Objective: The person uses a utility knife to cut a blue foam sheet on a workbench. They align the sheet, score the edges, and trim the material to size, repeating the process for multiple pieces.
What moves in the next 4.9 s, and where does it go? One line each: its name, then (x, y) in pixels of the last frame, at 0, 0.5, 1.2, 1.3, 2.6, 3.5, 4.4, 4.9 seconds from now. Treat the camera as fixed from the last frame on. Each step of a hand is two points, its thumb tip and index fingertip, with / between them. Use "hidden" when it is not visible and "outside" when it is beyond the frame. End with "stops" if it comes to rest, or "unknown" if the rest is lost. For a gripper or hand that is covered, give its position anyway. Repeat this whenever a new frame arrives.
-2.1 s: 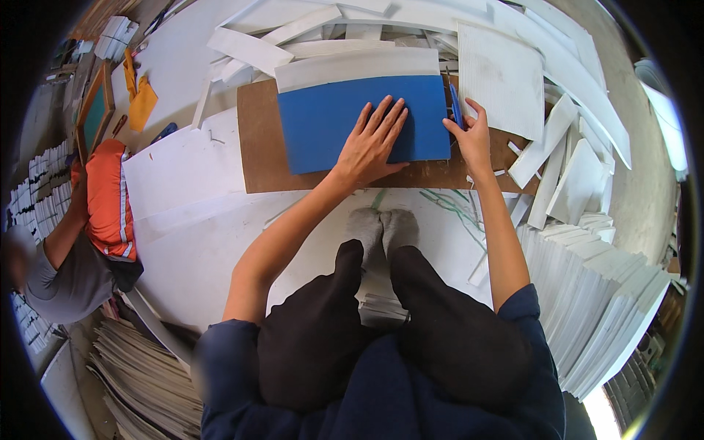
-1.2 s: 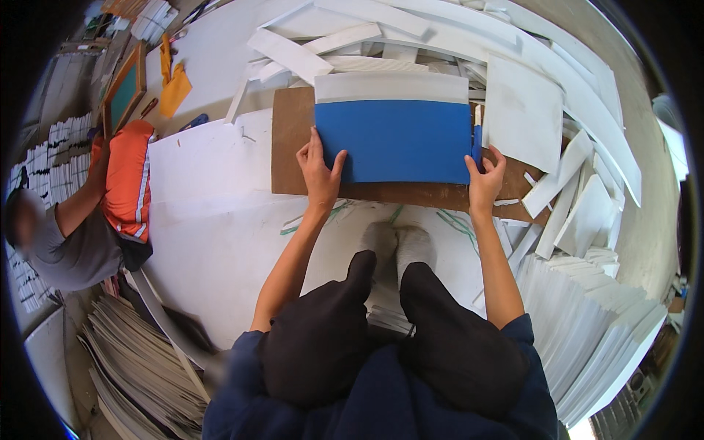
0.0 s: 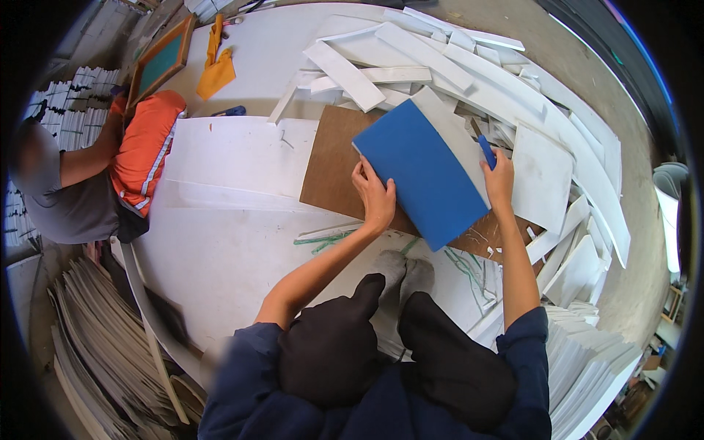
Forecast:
white foam sheet: (453, 137) (463, 178) (466, 164) (467, 164) (465, 162) (462, 182) (461, 175) (461, 175)
blue utility knife: (486, 151) (481, 176) (463, 170) (463, 170) (459, 166) (480, 166) (571, 307) (484, 163)
left hand: (390, 180)/(361, 156) (389, 168)/(374, 138) (395, 176)/(379, 142) (396, 176)/(379, 143) (417, 256)/(430, 210) (418, 198)/(409, 162) (607, 303)/(594, 268) (373, 141)/(352, 118)
right hand: (482, 162)/(491, 151) (470, 181)/(473, 177) (451, 176)/(459, 170) (451, 176)/(459, 169) (449, 172)/(456, 168) (473, 168)/(470, 160) (565, 324)/(528, 312) (469, 168)/(474, 172)

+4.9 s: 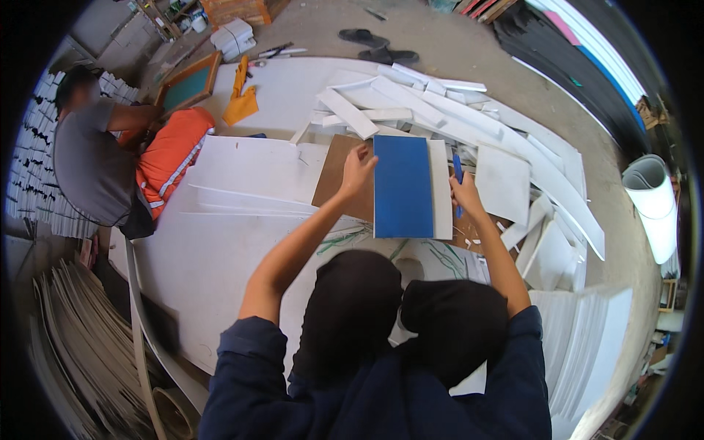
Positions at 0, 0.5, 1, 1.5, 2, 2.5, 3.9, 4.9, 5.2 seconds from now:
white foam sheet: (441, 188) (445, 182) (443, 188) (446, 202) (443, 191) (444, 205) (446, 206) hidden hidden
blue utility knife: (458, 173) (450, 185) (450, 171) (438, 164) (445, 228) (436, 156) (439, 172) stops
left hand: (378, 158)/(362, 143) (398, 188)/(379, 163) (418, 180)/(416, 157) (423, 181)/(423, 161) stops
right hand: (447, 177)/(451, 182) (434, 191)/(445, 192) (447, 172)/(451, 175) (435, 158)/(440, 162) (443, 232)/(450, 229) (434, 157)/(439, 158) stops

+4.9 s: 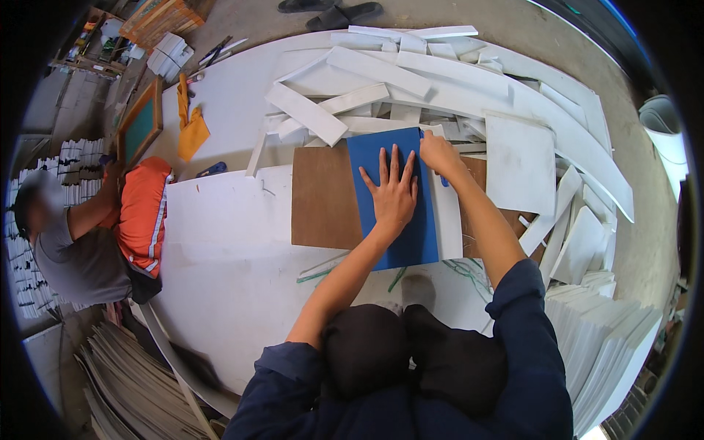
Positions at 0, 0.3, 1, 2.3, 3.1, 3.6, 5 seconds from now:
blue foam sheet: hidden hidden (396, 194) (394, 197) (395, 183) (394, 160) (394, 163)
white foam sheet: hidden hidden (444, 187) (443, 188) (444, 179) (444, 154) (443, 157)
blue utility knife: (432, 155) (433, 155) (448, 268) (448, 260) (456, 242) (449, 221) (447, 230)
right hand: (422, 146)/(429, 143) (423, 145)/(429, 141) (440, 252)/(446, 250) (439, 242)/(444, 244) (446, 234)/(445, 239) (444, 213)/(448, 213) (445, 233)/(450, 229)

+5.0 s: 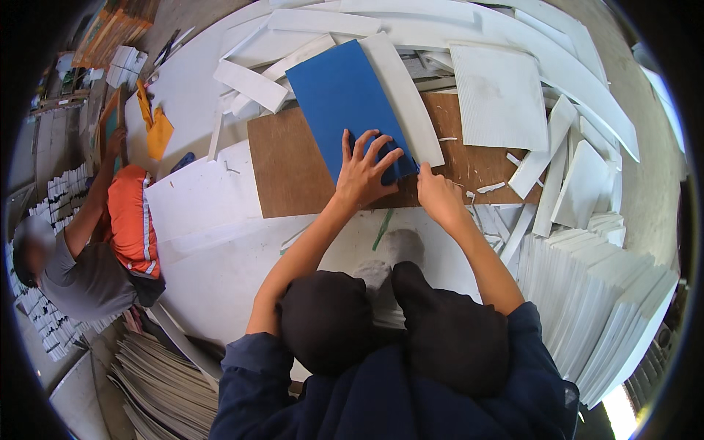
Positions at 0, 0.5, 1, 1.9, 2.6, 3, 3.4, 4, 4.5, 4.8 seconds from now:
blue foam sheet: (350, 113) (351, 111) (349, 110) (351, 115) (358, 88) (353, 78) (349, 92) (341, 113) stops
white foam sheet: (405, 97) (407, 98) (404, 96) (406, 97) (440, 72) (424, 52) (443, 91) (420, 86) (433, 88) (429, 83)
blue utility knife: (424, 176) (431, 194) (416, 160) (466, 119) (471, 80) (486, 79) (505, 79) (471, 79) (485, 85) (483, 116)
left hand: (394, 185)/(401, 154) (392, 182)/(401, 152) (393, 185)/(400, 154) (338, 150)/(306, 136) (319, 92)/(324, 97) (306, 81)/(360, 79) (309, 113)/(300, 95) (317, 117)/(238, 100) (387, 83)/(355, 29) (348, 77)/(351, 28)
right hand: (422, 180)/(427, 175) (427, 197)/(433, 194) (418, 167)/(425, 167) (465, 123)/(473, 124) (443, 82)/(442, 85) (468, 73)/(397, 70) (476, 66)/(485, 50) (436, 60)/(450, 46) (483, 61)/(480, 44) (473, 110)/(479, 85)

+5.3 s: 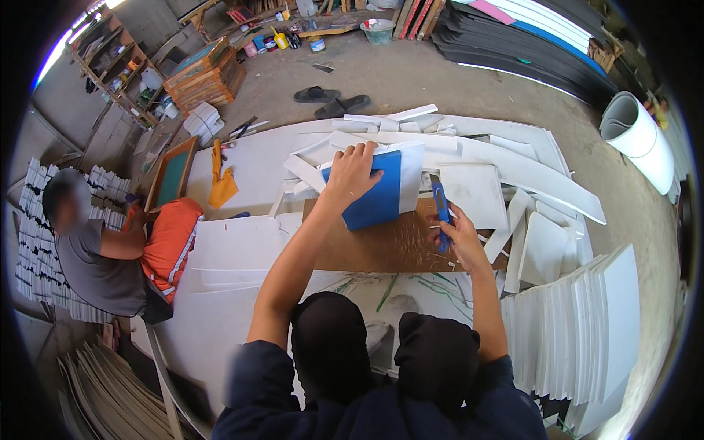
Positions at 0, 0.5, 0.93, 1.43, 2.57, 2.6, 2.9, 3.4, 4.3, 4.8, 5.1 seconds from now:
blue utility knife: (441, 211) (414, 176) (408, 174) (408, 174) (405, 171) (405, 172) (405, 167) (405, 171) (405, 182) (404, 208) (403, 213)
right hand: (441, 222)/(443, 201) (419, 198)/(425, 187) (414, 195)/(421, 183) (415, 195)/(420, 185) (411, 196)/(417, 186) (412, 199)/(418, 189) (410, 190)/(415, 180) (412, 190)/(417, 181) (413, 201)/(416, 194) (410, 224)/(413, 218) (406, 228)/(410, 222)

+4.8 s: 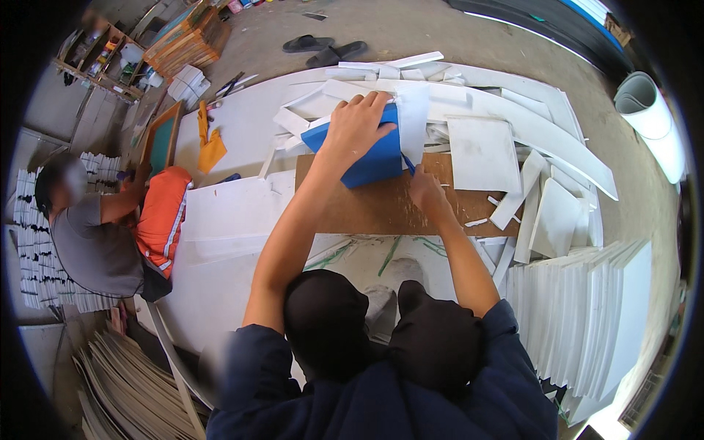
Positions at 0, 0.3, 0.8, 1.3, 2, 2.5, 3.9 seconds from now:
blue foam sheet: (363, 148) (364, 146) (363, 141) (367, 153) (404, 164) stops
white foam sheet: (411, 125) (411, 123) (404, 118) (358, 114) (394, 113) (550, 112) (634, 315)
blue utility knife: (409, 165) (408, 170) (412, 188) (445, 188) stops
left hand: (391, 123)/(385, 100) (391, 120)/(383, 99) (389, 118)/(382, 95) (308, 126)/(309, 128) (313, 98)/(332, 94) (413, 29)/(425, 30) (465, 183)/(468, 166)
right hand: (416, 181)/(419, 175) (411, 185)/(415, 178) (413, 203)/(419, 200) (431, 144)/(438, 144) (471, 126)/(484, 114) (641, 181)/(655, 172) (553, 205)/(546, 198)

